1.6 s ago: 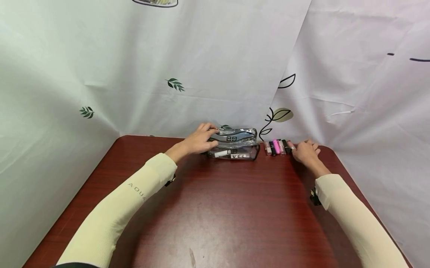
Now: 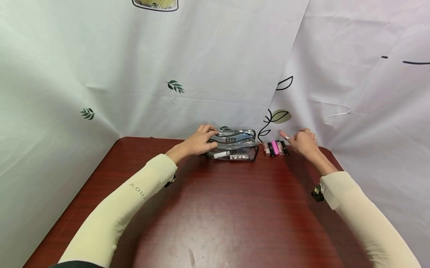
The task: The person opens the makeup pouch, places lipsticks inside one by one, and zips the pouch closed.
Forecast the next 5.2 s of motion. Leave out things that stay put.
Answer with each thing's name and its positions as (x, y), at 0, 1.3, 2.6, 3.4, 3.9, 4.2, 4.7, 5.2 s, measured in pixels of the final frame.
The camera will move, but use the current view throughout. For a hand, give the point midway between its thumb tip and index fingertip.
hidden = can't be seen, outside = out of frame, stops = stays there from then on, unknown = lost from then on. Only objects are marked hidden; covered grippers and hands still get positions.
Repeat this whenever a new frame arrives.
peach lip gloss with white cap: (285, 136) (263, 128) (246, 128) (233, 135) (230, 138) (230, 144) (230, 153) (230, 153)
right hand: (289, 143) (268, 132) (251, 129) (237, 135) (233, 137) (232, 136) (236, 133) (253, 128)

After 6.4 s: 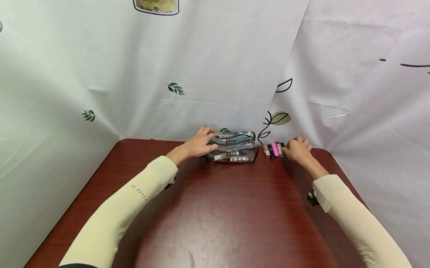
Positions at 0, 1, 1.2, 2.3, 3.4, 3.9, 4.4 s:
black lipstick with silver band: (284, 149) (285, 150) (285, 150) (288, 146) (272, 137) (261, 133) (252, 130)
right hand: (285, 150) (288, 157) (290, 158) (295, 155) (277, 143) (268, 137) (259, 134)

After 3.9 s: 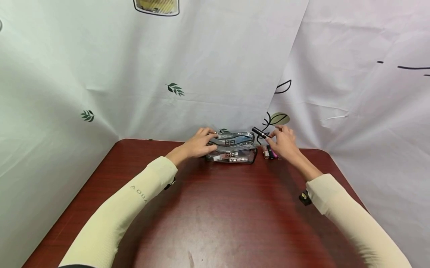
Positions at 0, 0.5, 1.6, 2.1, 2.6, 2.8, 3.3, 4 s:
black lipstick with silver band: (260, 133) (252, 131) (235, 136) (230, 139) hidden hidden hidden hidden
right hand: (267, 138) (259, 135) (242, 137) (237, 139) (237, 139) (238, 138) (248, 133) (267, 137)

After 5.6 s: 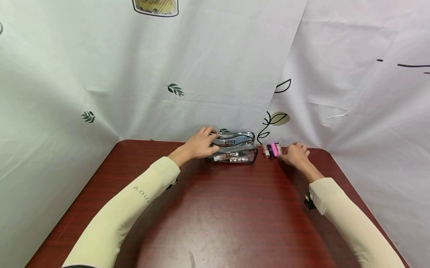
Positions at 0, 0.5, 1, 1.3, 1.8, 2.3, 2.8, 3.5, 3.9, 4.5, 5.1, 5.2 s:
pale pink metallic lipstick: (280, 150) (280, 150) (281, 146) (279, 141) (270, 136) (260, 131) (247, 130) (231, 139) hidden hidden hidden hidden
right hand: (281, 159) (285, 159) (288, 154) (286, 149) (277, 141) (267, 134) (254, 131) (237, 139) (237, 139) (244, 136) (268, 137) (271, 139)

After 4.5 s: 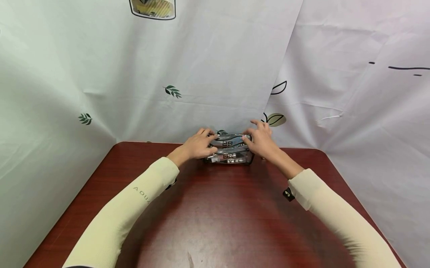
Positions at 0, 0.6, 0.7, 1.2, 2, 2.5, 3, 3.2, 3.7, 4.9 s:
bright pink lipstick: (271, 151) (271, 151) (271, 151) (271, 151) (272, 150) (274, 149) (270, 139) (267, 135) (255, 130) (227, 139)
right hand: (241, 137) (265, 138) (268, 140) (273, 151) (277, 157) (279, 158) (275, 143) (271, 138) (259, 132) (230, 140)

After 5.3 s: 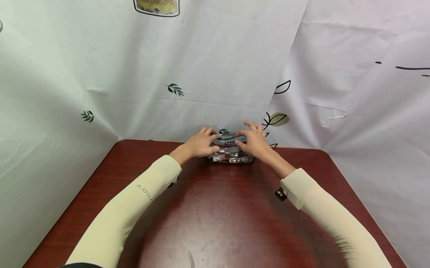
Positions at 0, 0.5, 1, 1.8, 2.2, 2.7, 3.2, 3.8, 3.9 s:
black lipstick with silver band: (270, 152) (270, 152) (270, 152) (270, 152) (270, 152) (274, 147) (269, 134) (259, 130) (256, 130)
right hand: (233, 140) (239, 136) (263, 137) (272, 159) (274, 159) (278, 153) (276, 139) (266, 133) (263, 133)

